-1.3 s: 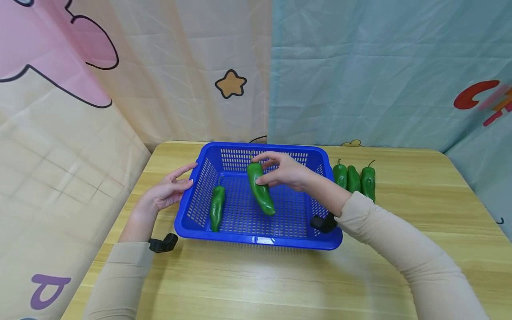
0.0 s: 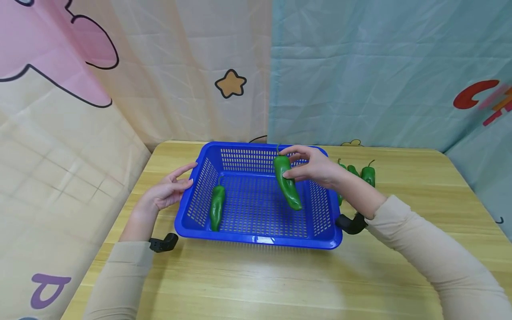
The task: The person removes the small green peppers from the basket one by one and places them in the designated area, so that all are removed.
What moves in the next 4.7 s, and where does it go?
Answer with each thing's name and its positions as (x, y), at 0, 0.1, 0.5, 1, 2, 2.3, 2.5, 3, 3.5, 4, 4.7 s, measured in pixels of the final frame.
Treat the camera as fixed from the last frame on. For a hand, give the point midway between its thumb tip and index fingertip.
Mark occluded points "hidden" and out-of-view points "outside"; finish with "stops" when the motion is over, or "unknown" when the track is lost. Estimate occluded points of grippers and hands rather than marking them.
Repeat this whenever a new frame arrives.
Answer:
small green pepper: (286, 183) (289, 182) (298, 180) (309, 179) (327, 178) (334, 179) (338, 180) (350, 182) (358, 182) (368, 184) (380, 187)
right hand: (281, 165) (283, 164) (294, 163) (306, 160) (324, 159) (330, 161) (335, 161) (348, 163) (357, 164) (367, 168) (380, 171)

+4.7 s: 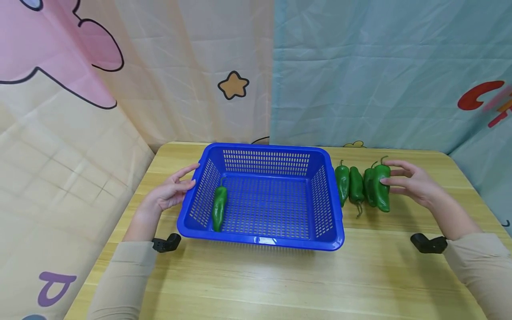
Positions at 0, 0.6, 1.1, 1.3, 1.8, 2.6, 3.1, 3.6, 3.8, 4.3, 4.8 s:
right hand: (382, 172) (389, 175) (391, 176) (391, 176) (389, 176) (386, 172) (389, 171) (393, 167) (390, 164) (369, 161) (343, 163)

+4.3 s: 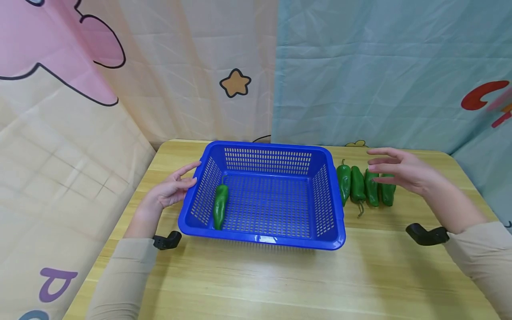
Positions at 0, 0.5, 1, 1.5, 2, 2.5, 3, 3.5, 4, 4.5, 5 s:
right hand: (371, 160) (345, 163) (319, 165) (294, 166) (265, 172) (243, 184) (231, 191) (222, 200) (215, 200) stops

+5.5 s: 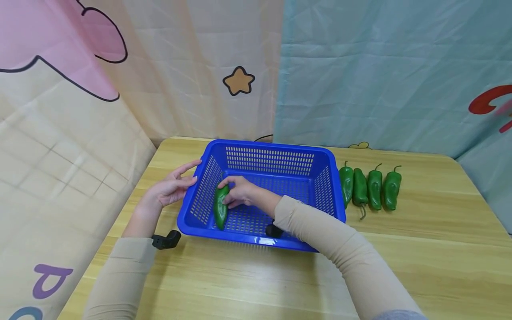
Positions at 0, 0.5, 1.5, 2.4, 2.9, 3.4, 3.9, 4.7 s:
small green pepper: (221, 207) (223, 204) (227, 200) (242, 195) (258, 193) (268, 188) (285, 182) (315, 175)
right hand: (218, 198) (220, 194) (225, 189) (242, 185) (259, 182) (270, 177) (288, 170) (320, 164)

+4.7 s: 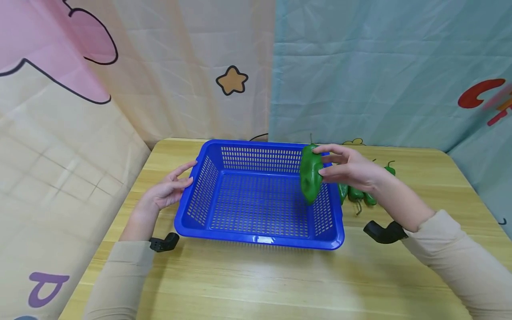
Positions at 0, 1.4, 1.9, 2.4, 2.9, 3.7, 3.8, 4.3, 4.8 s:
small green pepper: (311, 173) (353, 169) (366, 170) (379, 172) (392, 175) (405, 187) (405, 188) (408, 191) (408, 193)
right hand: (316, 162) (363, 158) (377, 159) (392, 161) (406, 167) (418, 180) (419, 181) (422, 185) (421, 186)

